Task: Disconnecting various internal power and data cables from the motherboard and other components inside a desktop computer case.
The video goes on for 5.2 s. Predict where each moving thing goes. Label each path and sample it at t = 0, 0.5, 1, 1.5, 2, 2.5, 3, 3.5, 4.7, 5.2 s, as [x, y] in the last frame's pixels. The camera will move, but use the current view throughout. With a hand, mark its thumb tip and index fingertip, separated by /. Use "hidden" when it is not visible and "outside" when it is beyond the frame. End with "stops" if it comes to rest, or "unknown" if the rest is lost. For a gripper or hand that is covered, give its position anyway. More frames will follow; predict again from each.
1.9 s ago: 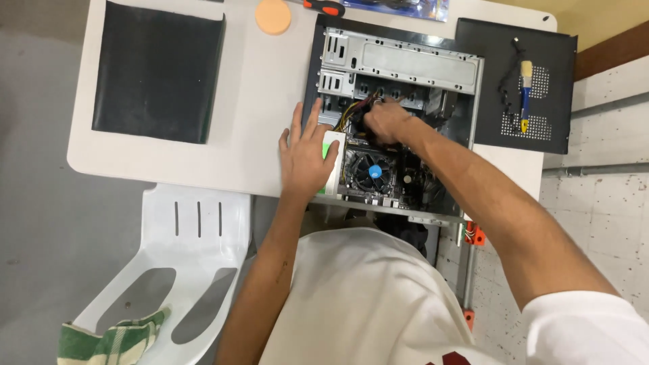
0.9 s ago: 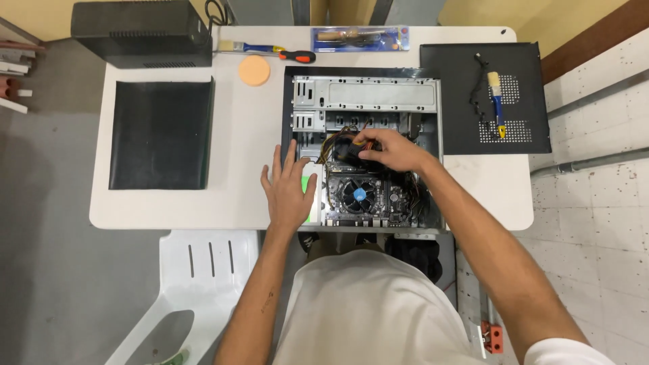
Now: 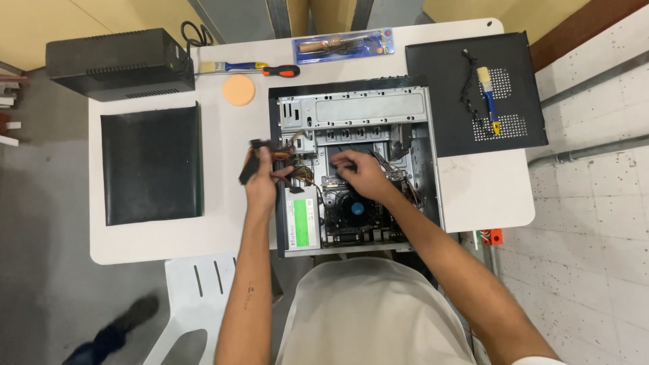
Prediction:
multicolored power supply cable bundle: [276, 159] [258, 175] [256, 179] [260, 189] [267, 186] stops
thin front-panel wire bunch: [398, 176] [398, 176] [398, 176] [398, 176] [398, 176] [398, 176] [411, 186] [416, 193] [421, 202] [416, 190]
left hand: [268, 147]/[276, 145] [245, 171]/[256, 161] [255, 183]/[234, 177] [248, 204]/[241, 179] [326, 198]/[330, 190] [341, 197]/[344, 191] [407, 207]/[411, 210] [407, 218]/[405, 222] [417, 220]/[414, 225] [415, 211]/[414, 208]
right hand: [338, 173]/[331, 160] [289, 166]/[277, 144] [248, 171]/[263, 158] [254, 188]/[263, 165] [441, 193]/[444, 186] [449, 214]/[452, 202] [445, 211]/[446, 204] stops

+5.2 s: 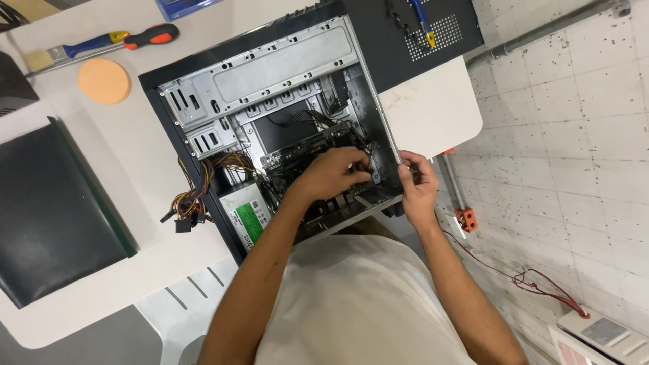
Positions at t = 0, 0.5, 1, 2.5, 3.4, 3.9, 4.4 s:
thin front-panel wire bunch: [366, 154] [360, 134] [358, 135] [377, 134] [372, 135] [360, 152] [364, 157]
left hand: [371, 174]/[368, 170] [356, 134]/[365, 139] [343, 126]/[355, 136] [367, 213]/[362, 205] [368, 213]/[365, 200] [358, 207]/[361, 203] [368, 202]/[372, 195]
right hand: [402, 162]/[401, 152] [397, 166]/[398, 160] [358, 187]/[369, 188] [365, 154]/[369, 155] [366, 142]/[370, 146] [350, 177]/[354, 180] [360, 180]/[361, 170]

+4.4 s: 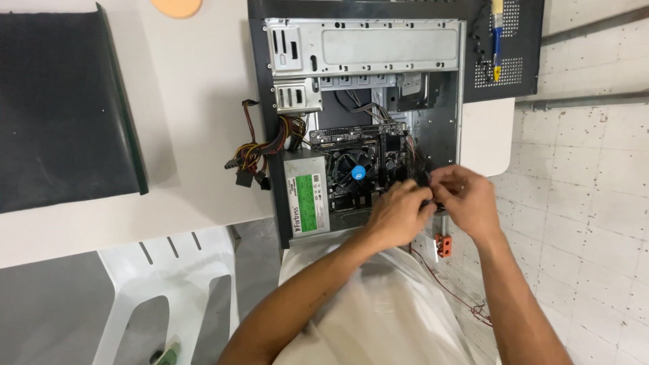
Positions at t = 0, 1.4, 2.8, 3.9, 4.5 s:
left hand: [431, 208]/[431, 201] [415, 202]/[408, 199] [437, 212]/[426, 202] [419, 201]/[419, 202] [413, 171]/[415, 163]
right hand: [430, 184]/[430, 175] [423, 188]/[421, 189] [414, 125]/[420, 124] [433, 183]/[429, 183] [442, 194]/[434, 178]

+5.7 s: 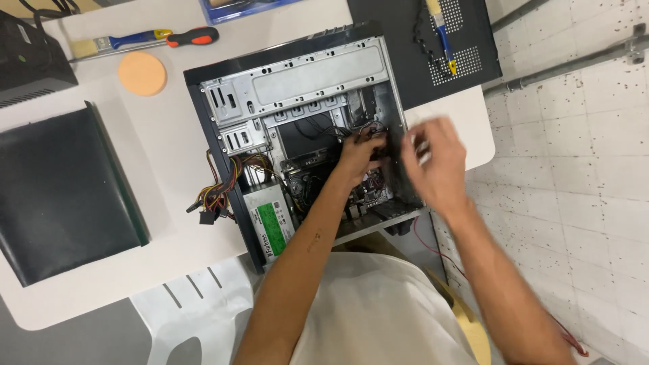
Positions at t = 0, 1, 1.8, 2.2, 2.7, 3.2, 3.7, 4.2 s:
thin front-panel wire bunch: [375, 137] [374, 133] [375, 134] [384, 152] [381, 142] [369, 153] stops
left hand: [388, 142]/[372, 130] [393, 142]/[386, 134] [374, 134]/[376, 122] [375, 139]/[373, 123] [391, 152]/[391, 137] [257, 231]/[240, 221] [239, 230]/[208, 231] [238, 225]/[220, 223]
right hand: [397, 145]/[397, 139] [373, 168]/[382, 135] [375, 159]/[379, 121] [402, 217]/[400, 198] [433, 210]/[426, 205] [329, 204]/[325, 194] [304, 214]/[298, 202] [302, 215]/[310, 205]

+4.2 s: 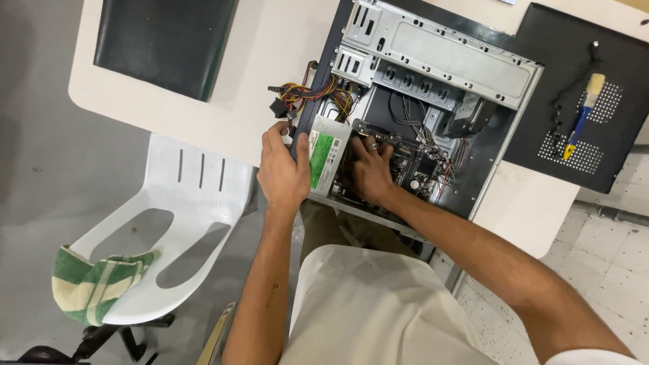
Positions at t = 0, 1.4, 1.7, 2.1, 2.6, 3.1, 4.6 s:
left hand: [302, 134]/[286, 124] [302, 131]/[285, 127] [303, 132]/[288, 129] [302, 132]/[288, 131] [302, 133]/[289, 135] [303, 134]/[290, 139] [306, 133]/[293, 140]
right hand: [344, 177]/[358, 173] [340, 172]/[346, 171] [344, 167]/[350, 169] [345, 171]/[351, 172] [344, 175]/[350, 169] [346, 182]/[349, 174] [341, 178]/[346, 180]

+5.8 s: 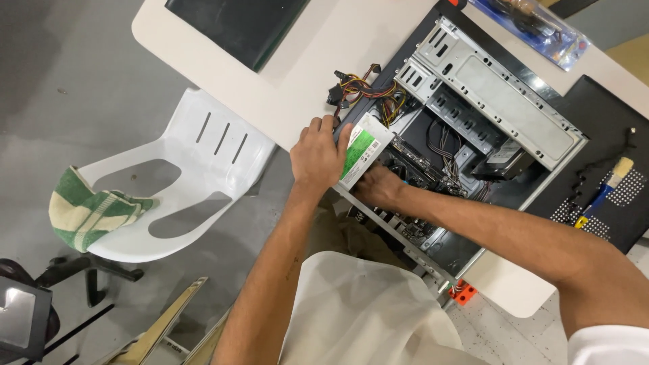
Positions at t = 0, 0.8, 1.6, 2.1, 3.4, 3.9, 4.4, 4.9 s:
yellow and black CPU power cable: hidden hidden hidden [370, 178] [373, 175] [381, 174] [430, 140] [400, 51]
right hand: [366, 188]/[372, 196] [360, 180]/[363, 188] [378, 190]/[383, 193] [375, 191]/[377, 194] [365, 184]/[372, 182] [374, 191]/[382, 185] [428, 163]/[436, 144] outside

